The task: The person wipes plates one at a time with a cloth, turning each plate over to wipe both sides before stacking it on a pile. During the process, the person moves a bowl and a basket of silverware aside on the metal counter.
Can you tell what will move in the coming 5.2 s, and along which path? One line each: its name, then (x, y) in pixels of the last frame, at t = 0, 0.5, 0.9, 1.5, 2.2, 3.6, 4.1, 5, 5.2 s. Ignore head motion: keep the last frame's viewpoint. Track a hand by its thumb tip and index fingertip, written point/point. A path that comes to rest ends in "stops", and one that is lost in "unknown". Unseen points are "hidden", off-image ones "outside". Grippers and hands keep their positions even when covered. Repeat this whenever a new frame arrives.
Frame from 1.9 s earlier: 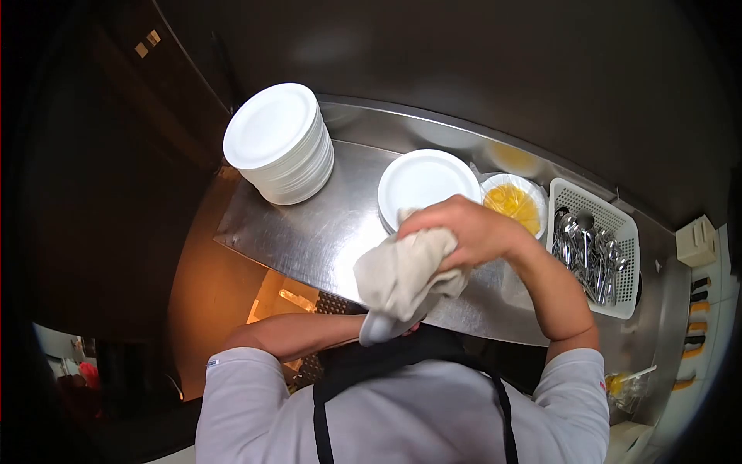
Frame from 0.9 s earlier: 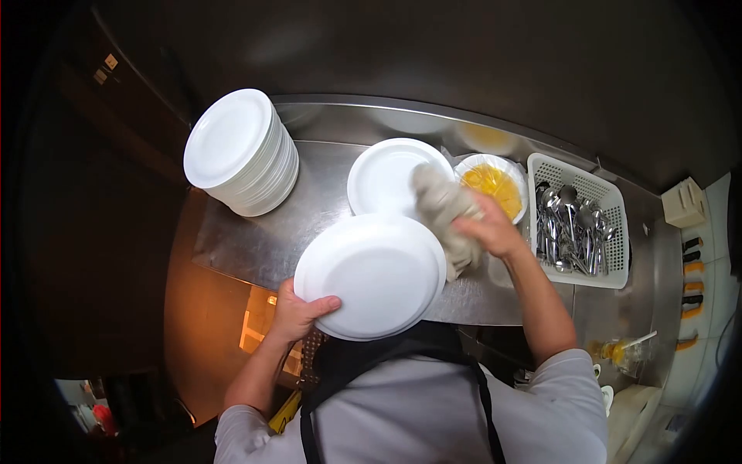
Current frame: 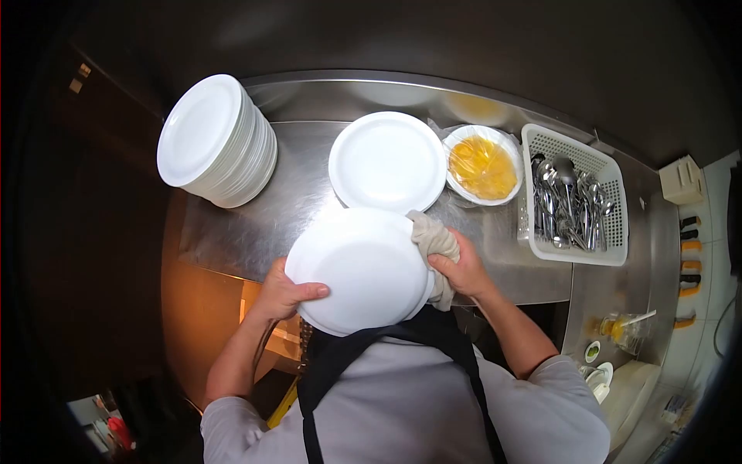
beige cloth: (436, 246) (351, 225) (430, 257) (449, 242) (411, 62) (383, 229) (431, 131) (363, 168) (334, 232)
white plate: (359, 270) (393, 283) (360, 275) (347, 273) (327, 177) (193, 131) stops
white plate: (387, 162) (387, 162) (387, 162) (387, 162) (387, 162) (387, 162) (387, 162) (355, 203) (358, 200)
left hand: (327, 289)/(328, 261) (358, 296)/(364, 261) (325, 290)/(322, 258) (309, 302)/(300, 258) (305, 242)/(284, 204) (215, 176)/(198, 161) (368, 237)/(363, 215) (356, 269)/(342, 251) (356, 271)/(337, 249)
right hand: (426, 260)/(423, 239) (381, 235)/(364, 214) (423, 268)/(419, 251) (455, 253)/(452, 221) (424, 76)/(419, 53) (416, 195)/(393, 182) (443, 117)/(442, 105) (380, 199)/(372, 173) (342, 256)/(341, 239)

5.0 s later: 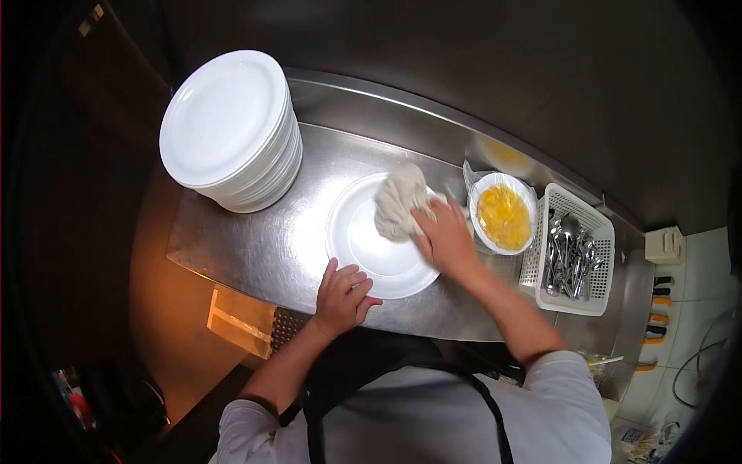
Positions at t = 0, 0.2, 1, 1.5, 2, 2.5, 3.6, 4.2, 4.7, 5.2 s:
beige cloth: (402, 202) (367, 266) (374, 260) (347, 217) (444, 214) (486, 233) (368, 321) (357, 351) (474, 266) (456, 260)
white plate: (386, 235) (388, 232) (386, 231) (390, 229) (387, 227) (408, 221) (358, 250) (352, 253) (369, 190) (408, 176)
left hand: (377, 302)/(369, 284) (375, 303)/(362, 281) (382, 296)/(308, 248) (381, 290)/(308, 242) (343, 216)/(328, 200) (375, 180)/(358, 188) (368, 251)/(372, 247) (353, 226)/(360, 226) (341, 142)/(330, 148) (383, 246)/(356, 202)
right hand: (414, 237)/(411, 210) (373, 293)/(374, 275) (381, 307)/(366, 282) (338, 252)/(330, 220) (429, 252)/(454, 220) (469, 263)/(494, 231) (384, 364)/(380, 344) (380, 378)/(368, 365) (443, 297)/(467, 243) (460, 228)/(462, 201)

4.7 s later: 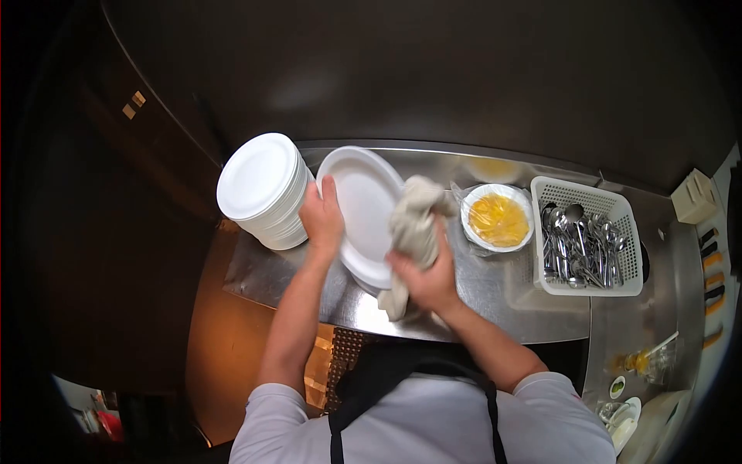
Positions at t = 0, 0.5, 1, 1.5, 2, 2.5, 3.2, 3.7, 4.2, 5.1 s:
beige cloth: (415, 232) (429, 248) (333, 220) (445, 189) (429, 204) (413, 195) (385, 210) (359, 234) (382, 272) (382, 281)
white plate: (366, 216) (378, 192) (387, 250) (239, 202) (248, 182) (255, 175) stops
white plate: (369, 256) (369, 256) (369, 256) (369, 256) (369, 256) (369, 256) (350, 241) (348, 232) (344, 237) (341, 235)
left hand: (328, 177)/(326, 185) (340, 222)/(323, 199) (358, 244)/(355, 219) (213, 224)/(201, 217) (226, 209)/(216, 204) (366, 282)/(328, 254) (386, 300)/(370, 280) (385, 299)/(371, 285) (380, 295)/(369, 282) (384, 292)/(333, 267)
right hand: (390, 255)/(410, 218) (417, 217)/(426, 202) (356, 227)/(338, 206) (429, 187)/(445, 161) (416, 203)/(431, 178) (400, 218)/(416, 191) (387, 235)/(385, 211) (367, 258)/(356, 237) (384, 291)/(387, 274) (401, 295)/(385, 275)

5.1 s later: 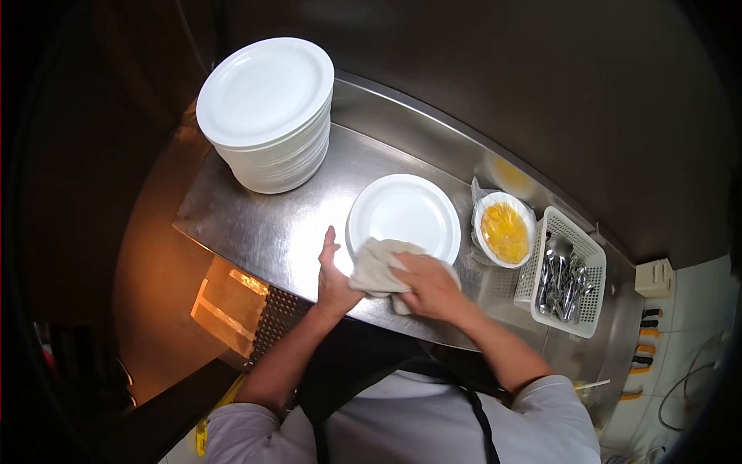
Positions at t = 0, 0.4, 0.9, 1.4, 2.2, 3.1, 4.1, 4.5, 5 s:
beige cloth: (385, 267) (370, 220) (450, 233) (503, 258) (435, 285) (460, 266) (512, 207) (505, 213) (487, 208)
white plate: (403, 229) (410, 229) (404, 228) (442, 233) (352, 225) (479, 163) (229, 121) (240, 100) (268, 88)
left hand: (382, 279)/(334, 238) (384, 281)/(331, 223) (367, 192)/(359, 184) (420, 185)/(406, 182) (378, 227)/(380, 236) (453, 183)/(434, 137) (189, 155)/(171, 138) (207, 137)/(188, 127) (261, 153)/(212, 142)
right hand: (403, 288)/(392, 262) (366, 249)/(364, 216) (443, 255)/(469, 230) (500, 276)/(519, 234) (412, 327)/(443, 260) (489, 222)/(481, 205) (521, 202)/(512, 182) (509, 209)/(501, 191) (466, 211)/(475, 197)

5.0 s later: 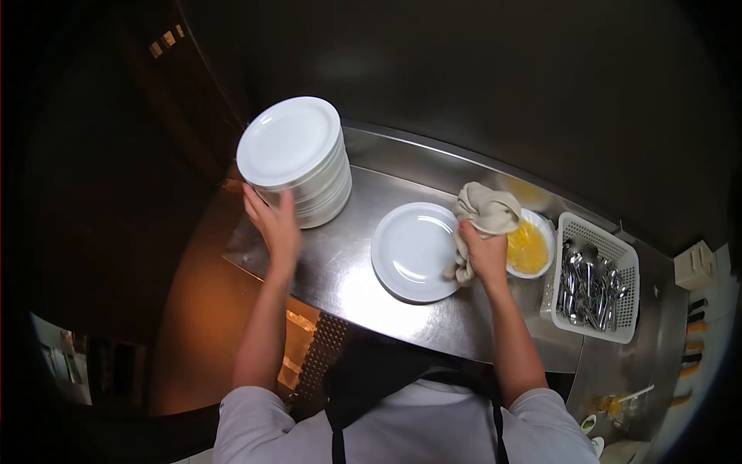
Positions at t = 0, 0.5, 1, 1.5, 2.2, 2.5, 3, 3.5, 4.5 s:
beige cloth: (482, 218) (380, 255) (385, 224) (446, 258) (455, 211) (417, 300) (362, 311) (460, 261) (448, 174)
white plate: (420, 252) (420, 246) (418, 248) (420, 248) (449, 298) (398, 224) (406, 223) (425, 232) (399, 259)
left hand: (289, 192)/(251, 185) (386, 278)/(379, 256) (388, 287)/(375, 254) (376, 246)/(369, 238) (426, 220)/(429, 228) (404, 234)/(413, 244) (389, 241)/(398, 252) (375, 175)/(367, 186) (346, 235)/(338, 199)
right hand: (461, 223)/(472, 210) (381, 281)/(379, 250) (383, 243)/(384, 208) (448, 279)/(458, 247) (466, 232)/(459, 212) (396, 310)/(407, 260) (374, 322)/(371, 269) (422, 282)/(432, 250) (436, 193)/(444, 143)

